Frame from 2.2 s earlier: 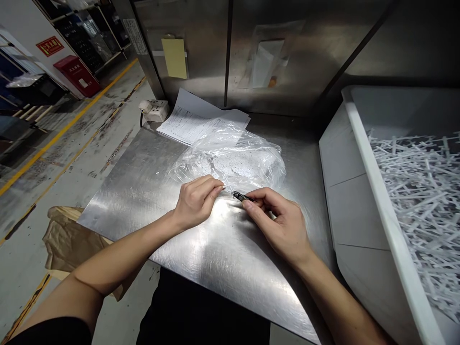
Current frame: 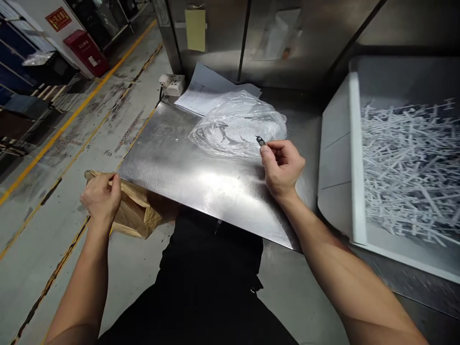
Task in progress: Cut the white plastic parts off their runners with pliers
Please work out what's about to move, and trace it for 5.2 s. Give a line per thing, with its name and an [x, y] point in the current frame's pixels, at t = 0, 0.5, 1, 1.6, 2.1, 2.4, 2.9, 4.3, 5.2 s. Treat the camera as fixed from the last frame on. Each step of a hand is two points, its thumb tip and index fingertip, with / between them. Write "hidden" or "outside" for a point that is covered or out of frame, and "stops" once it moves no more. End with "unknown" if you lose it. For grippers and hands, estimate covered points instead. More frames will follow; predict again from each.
small dark cutting pliers: [261, 142] [265, 137] [265, 136] [264, 139] [261, 140] [259, 141] [255, 140] [251, 144] [263, 135]
left hand: [119, 177]/[119, 178] [239, 174]/[236, 175] [236, 164]/[238, 165] [175, 125]/[176, 126] [174, 137]/[176, 139] [175, 136]/[172, 136] [178, 131]/[173, 137] unknown
right hand: [262, 146]/[262, 148] [268, 141]/[265, 147] [268, 140]/[265, 146] [265, 143]/[265, 145] [261, 144]/[262, 145] [260, 146]/[260, 147] [257, 145]/[255, 147] [246, 145]/[251, 149] [263, 138]/[262, 139]

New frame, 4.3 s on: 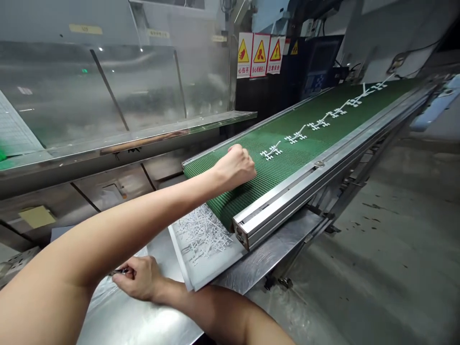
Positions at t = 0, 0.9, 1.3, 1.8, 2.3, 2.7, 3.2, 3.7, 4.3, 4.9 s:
small dark cutting pliers: [119, 272] [126, 257] [134, 252] [129, 260] [125, 267] [124, 269] [123, 269] [127, 270] [121, 274] [123, 275]
white plastic runner: hidden [121, 271] [121, 275] [116, 278] [120, 278] [121, 278] [121, 279] [125, 280] stops
left hand: [241, 165]/[236, 172] [115, 274]/[118, 271] [113, 281]/[116, 284] [110, 279]/[113, 286] [114, 282]/[117, 288] [115, 284]/[118, 290] [114, 285]/[117, 293] [120, 283]/[124, 284] [118, 284]/[122, 288] [121, 284]/[125, 286]
right hand: [113, 277]/[121, 276] [125, 261]/[129, 259] [132, 254]/[135, 253] [129, 263]/[133, 260] [127, 269]/[127, 267] [126, 271]/[126, 269] [126, 270]/[126, 269] [127, 270]/[132, 275] [122, 275]/[125, 276] [123, 274]/[128, 279]

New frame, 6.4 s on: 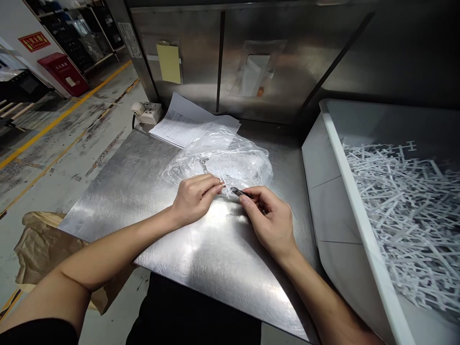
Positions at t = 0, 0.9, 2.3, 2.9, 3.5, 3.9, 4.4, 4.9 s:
white plastic runner: [227, 188] [226, 191] [233, 198] [234, 201] stops
left hand: [222, 185]/[222, 193] [223, 187]/[223, 192] [231, 200]/[230, 203] [230, 200]/[227, 206] [231, 203]/[228, 207] [229, 202]/[226, 207] stops

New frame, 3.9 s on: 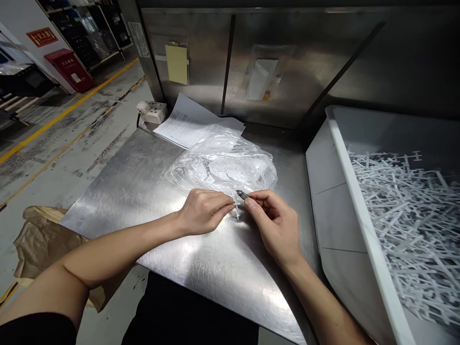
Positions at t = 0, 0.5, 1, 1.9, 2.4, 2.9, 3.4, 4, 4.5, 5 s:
small dark cutting pliers: [243, 196] [241, 198] [240, 198] [239, 199] [246, 194] [244, 195] [243, 196] [238, 199] [237, 199] [251, 191]
white plastic runner: [236, 206] [236, 206] [236, 205] [238, 208] [232, 190] [232, 191] [231, 193] [228, 192] [228, 193] [233, 198]
left hand: [233, 204]/[228, 210] [233, 204]/[228, 209] [232, 204]/[226, 211] [234, 208]/[231, 211] [226, 188]/[224, 196] [226, 189]/[225, 195] [227, 190]/[224, 197] [224, 187]/[222, 194] [224, 189]/[224, 194] [229, 193]/[229, 201]
right hand: [245, 199]/[245, 201] [243, 201]/[244, 204] [244, 202]/[245, 203] [241, 200]/[243, 209] [250, 197]/[249, 196] [247, 199]/[246, 197] [246, 199]/[245, 199] [243, 202]/[242, 203] [241, 202]/[239, 206] [256, 193]/[251, 199]

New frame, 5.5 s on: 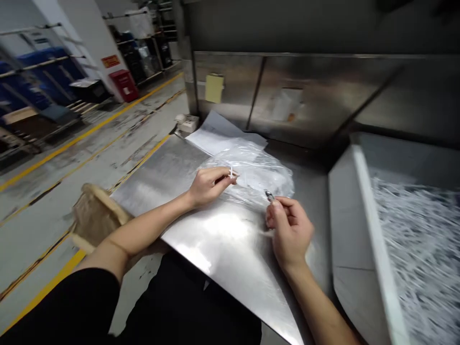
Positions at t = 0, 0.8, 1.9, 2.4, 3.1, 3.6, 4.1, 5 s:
small dark cutting pliers: [270, 196] [252, 202] hidden hidden hidden hidden hidden [238, 202]
white plastic runner: hidden hidden hidden hidden hidden hidden outside [381, 261]
left hand: [235, 177]/[234, 182] [93, 217]/[93, 221] [438, 271]/[448, 266] outside outside [410, 258]/[413, 263] outside [366, 253]/[374, 256]
right hand: [274, 200]/[272, 201] [253, 208]/[254, 208] unknown

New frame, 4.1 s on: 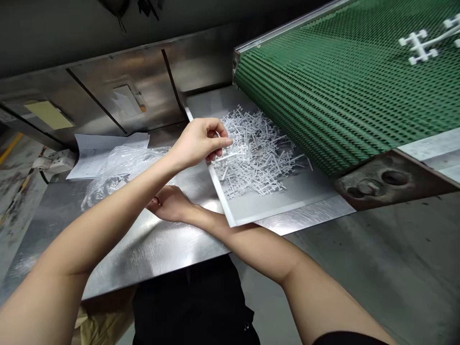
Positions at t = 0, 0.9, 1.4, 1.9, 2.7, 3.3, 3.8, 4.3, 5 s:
white plastic runner: [231, 153] [210, 173] [209, 172] [194, 162] [187, 156] [183, 156] [192, 154] [191, 151] [187, 168]
white plastic runner: hidden [217, 175] [215, 176] [198, 186] stops
left hand: [237, 144]/[228, 145] [203, 175]/[208, 173] [207, 169]/[206, 173] [185, 163]/[184, 169] [177, 159]/[182, 161] [176, 161]/[183, 160] [182, 153]/[188, 152] [183, 151]/[189, 151] [185, 162]/[189, 158]
right hand: [143, 202]/[151, 205] [154, 205]/[148, 199] unknown

